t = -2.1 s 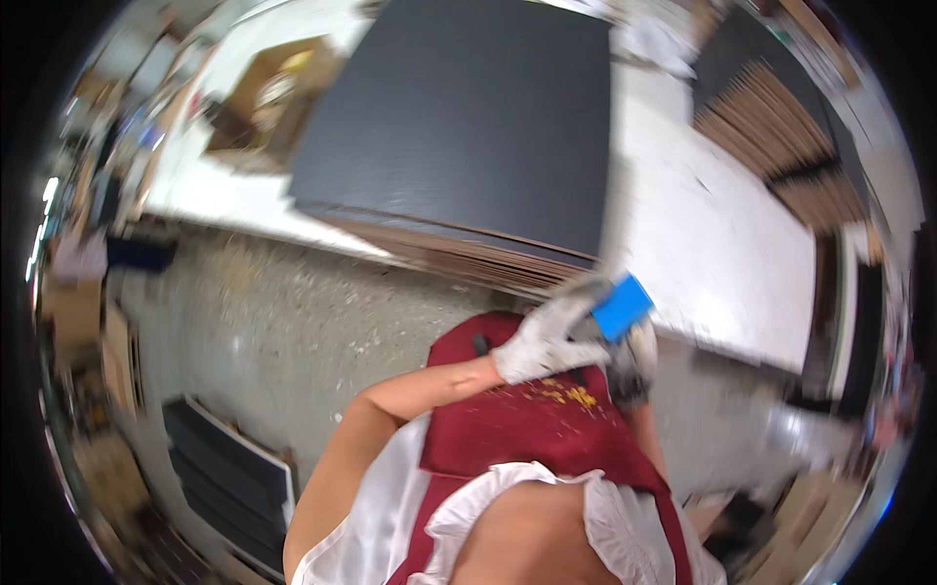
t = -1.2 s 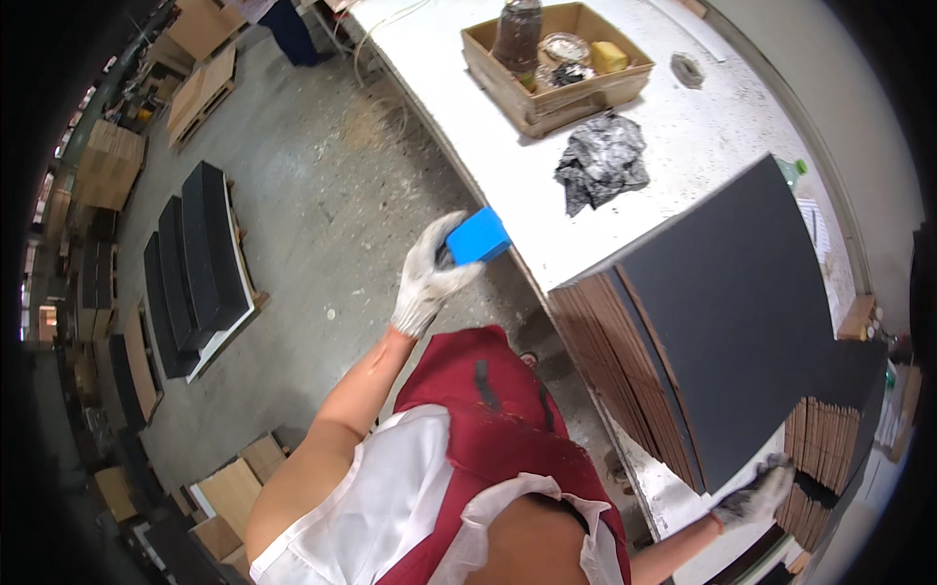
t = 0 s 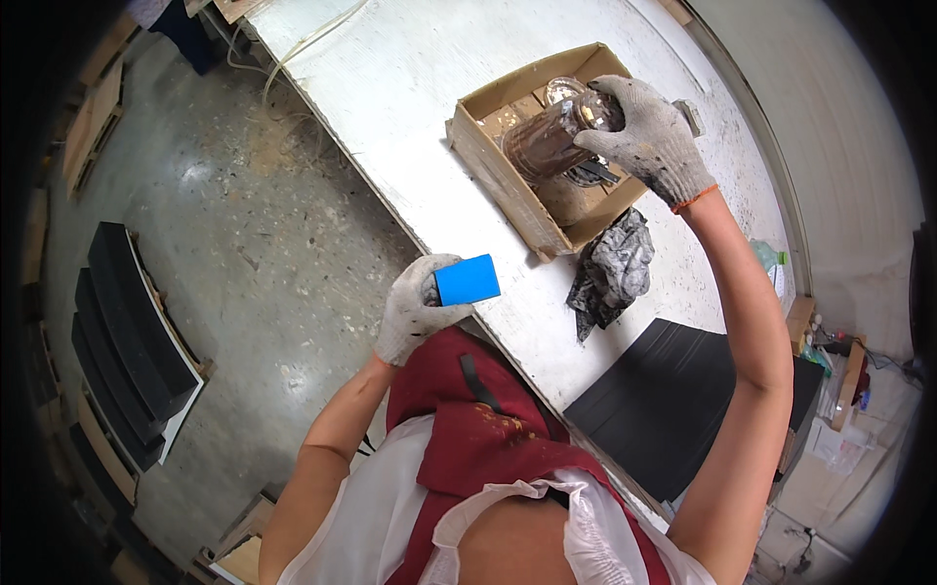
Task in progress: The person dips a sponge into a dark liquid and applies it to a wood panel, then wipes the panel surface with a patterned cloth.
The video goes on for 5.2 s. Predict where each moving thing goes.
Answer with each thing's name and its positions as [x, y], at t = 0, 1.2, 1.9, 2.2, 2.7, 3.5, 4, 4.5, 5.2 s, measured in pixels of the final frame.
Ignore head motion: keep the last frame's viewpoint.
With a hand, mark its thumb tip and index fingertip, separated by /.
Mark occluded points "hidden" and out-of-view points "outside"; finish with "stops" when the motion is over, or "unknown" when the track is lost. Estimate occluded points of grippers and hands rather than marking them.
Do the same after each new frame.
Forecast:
blue sponge block: [467, 279] [487, 268] [477, 281] [490, 277] [495, 277] [491, 278] [496, 263] [500, 269] [508, 174]
brown stained jar: [561, 136] [676, 202] [685, 193] stops
black-stained metal spatula: [597, 173] hidden [590, 160] [591, 160] [574, 148] hidden hidden [551, 154] [567, 160]
left hand: [469, 305]/[456, 263] [495, 295]/[471, 252] [484, 306]/[465, 267] [491, 302]/[472, 259] [501, 305]/[482, 260] [497, 306]/[474, 260] [503, 290]/[474, 237] [506, 298]/[484, 251] [517, 207]/[486, 161]
right hand: [582, 135]/[595, 83] [697, 199]/[712, 193] [605, 178]/[612, 167] [614, 166]/[613, 161] [594, 155]/[592, 147] [559, 149]/[566, 152] [558, 145]/[561, 145] [559, 149]/[565, 149] [578, 166]/[585, 164]

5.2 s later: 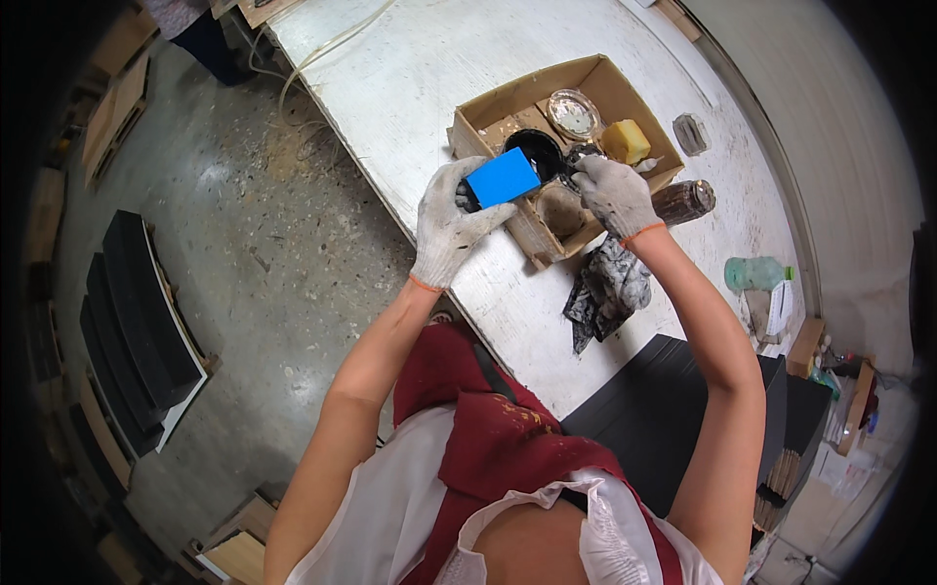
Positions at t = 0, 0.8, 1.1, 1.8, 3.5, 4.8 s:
blue sponge block: [502, 178] [513, 159] [511, 160] [503, 158] stops
black-stained metal spatula: [567, 170] [571, 160] [546, 165] [558, 163] [557, 162] [540, 168]
left hand: [510, 211]/[481, 166] [527, 188]/[490, 148] [523, 188]/[492, 147] [515, 185]/[480, 147] [518, 190]/[487, 148] [507, 193]/[482, 148]
right hand: [576, 175]/[583, 173] [584, 177]/[581, 180] [568, 183]/[562, 190] [576, 180]/[576, 173] [574, 174]/[567, 178] [560, 178]/[552, 186]

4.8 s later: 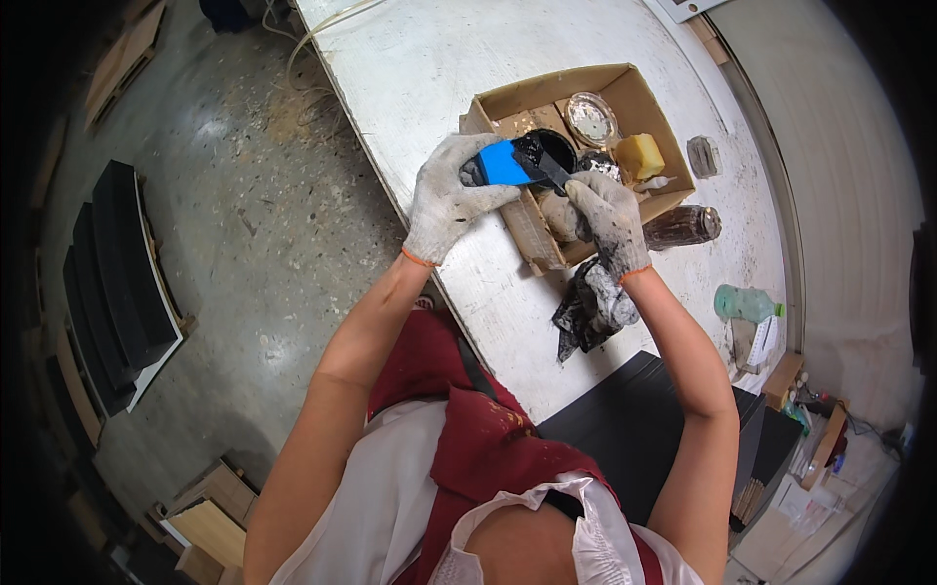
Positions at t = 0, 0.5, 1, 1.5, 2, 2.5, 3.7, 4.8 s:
blue sponge block: [511, 161] [506, 157] [493, 150] [508, 150] [512, 157] [507, 149] [514, 154] [520, 151]
black-stained metal spatula: [553, 171] [562, 168] [539, 164] [568, 153] [571, 145] [579, 154] [593, 166] [567, 166]
left hand: [515, 193]/[496, 142] [513, 189]/[490, 141] [505, 172]/[478, 135] [511, 181]/[485, 132] [517, 187]/[490, 137] [515, 181]/[486, 131] [519, 185]/[496, 133] [529, 181]/[503, 132]
right hand: [573, 185]/[562, 192] [578, 184]/[568, 189] [582, 204]/[560, 170] [591, 163]/[584, 164] [594, 157]/[584, 157] [597, 166]/[587, 169] [604, 175]/[606, 184] [583, 177]/[574, 184]

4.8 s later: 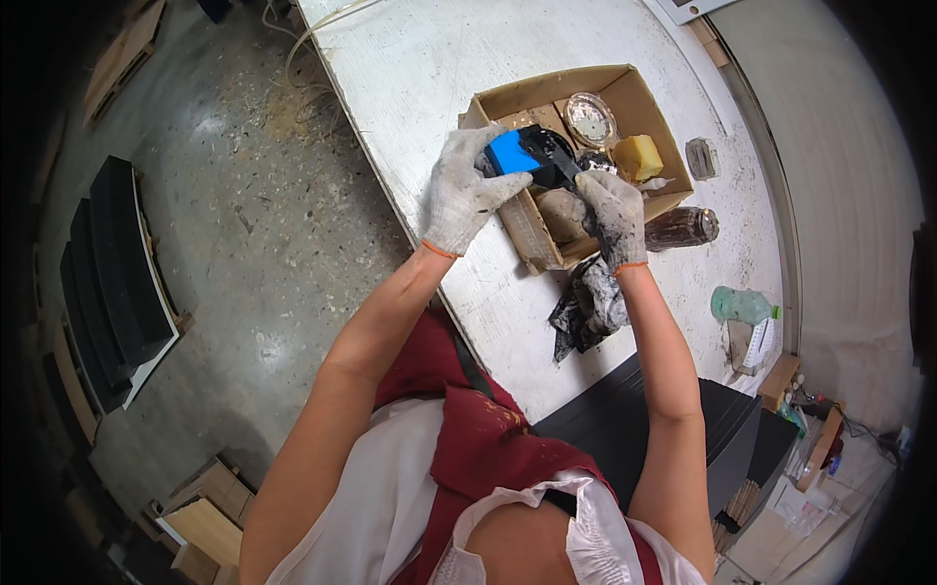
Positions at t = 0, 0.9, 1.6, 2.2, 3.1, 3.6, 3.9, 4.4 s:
blue sponge block: [518, 151] [502, 147] [507, 145] [515, 149] [485, 142] [498, 146] [495, 142] [502, 148]
black-stained metal spatula: [565, 165] [556, 162] [568, 157] [550, 164] [540, 157] [577, 153] [565, 154] [550, 150]
left hand: [527, 180]/[502, 131] [512, 167]/[489, 132] [516, 180]/[489, 128] [524, 180]/[498, 131] [497, 165]/[469, 131] [504, 181]/[480, 128] [505, 177]/[477, 123] [515, 179]/[484, 128]
right hand: [582, 177]/[572, 184] [595, 190]/[580, 161] [586, 174]/[576, 178] [570, 178]/[559, 182] [585, 188]/[571, 157] [605, 169]/[595, 172] [591, 170]/[583, 171] [567, 166]/[554, 166]

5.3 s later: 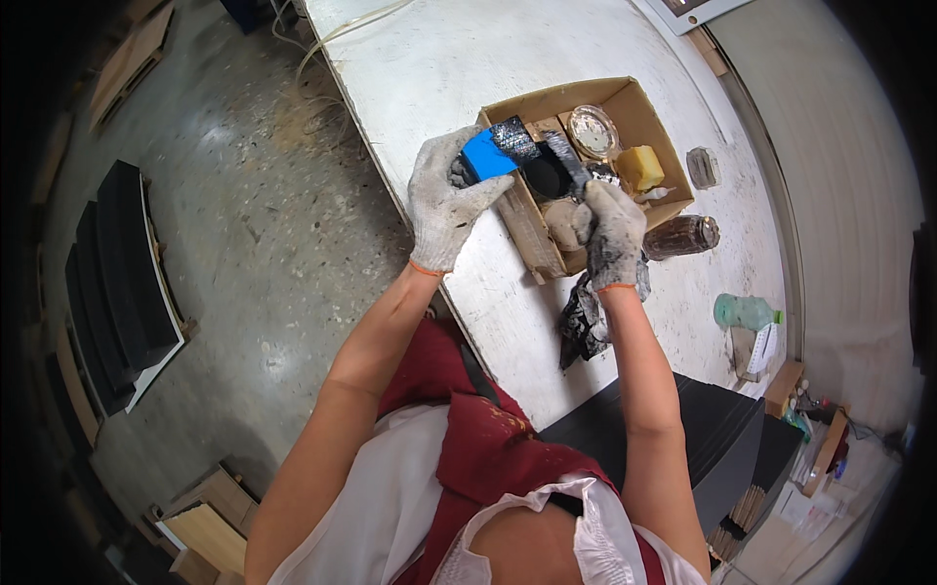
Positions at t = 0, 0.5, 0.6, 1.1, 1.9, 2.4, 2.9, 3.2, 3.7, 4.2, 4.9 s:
blue sponge block: [498, 149] [480, 162] [462, 170] [454, 251] [458, 270] [461, 272] [462, 276] [451, 279] [437, 286] [439, 295] [464, 321]
brown stained jar: [681, 237] [681, 237] [681, 237] [681, 237] [681, 237] [683, 240] [736, 200] [610, 184] [566, 163] stops
black-stained metal spatula: [568, 161] [598, 155] [609, 158] [615, 182] [600, 190] [607, 198] stops
gray and black patterned cloth: [590, 314] [590, 314] [590, 314] [590, 314] [590, 314] [590, 314] [590, 314] [590, 314] [590, 314] [590, 314] [644, 302]
left hand: [507, 179]/[473, 133] [495, 197]/[462, 148] [475, 200]/[441, 156] [458, 278]/[436, 232] [461, 297]/[444, 253] [459, 296]/[445, 252] [462, 300]/[448, 257] [450, 305]/[435, 261] [437, 312]/[422, 268] [435, 320]/[427, 279] [453, 343]/[455, 299]
right hand: [586, 184]/[573, 187] [613, 179]/[605, 183] [629, 175]/[622, 181] [630, 186]/[631, 184] [615, 194]/[617, 194] [693, 224]/[710, 210] [753, 216]/[763, 187] [650, 191]/[658, 141] [609, 165]/[611, 118] [642, 299]/[663, 281] [664, 278]/[668, 268]

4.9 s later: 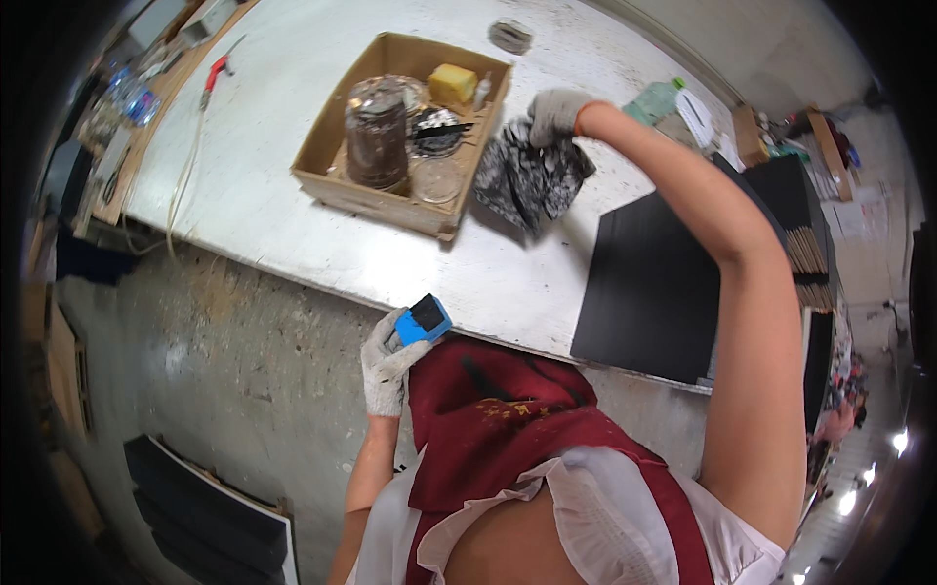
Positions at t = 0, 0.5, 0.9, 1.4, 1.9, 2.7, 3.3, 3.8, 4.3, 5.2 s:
blue sponge block: [423, 320] [482, 291] [718, 241] [785, 271] [795, 238] [798, 257] [816, 268] [806, 260] [799, 257] [734, 326]
gray and black patterned cloth: [531, 175] [738, 210] [734, 311] [771, 370] [738, 317] [726, 323] [753, 292] [692, 363] [782, 383] [679, 423]
left hand: [427, 343]/[405, 311] [486, 317]/[462, 280] [739, 301]/[686, 215] [795, 322]/[783, 258] [728, 342]/[736, 294] [723, 346]/[750, 341] [748, 301]/[769, 306] [717, 367]/[707, 340] [766, 353]/[797, 311] [693, 425]/[719, 364]
right hand: [542, 141]/[541, 131] [755, 223]/[757, 179] [739, 345]/[747, 298] [781, 292]/[773, 249] [800, 239]/[779, 224] [813, 266]/[791, 241] [825, 277]/[812, 259] [818, 269]/[801, 247] [810, 267]/[791, 240] [731, 350]/[746, 293]

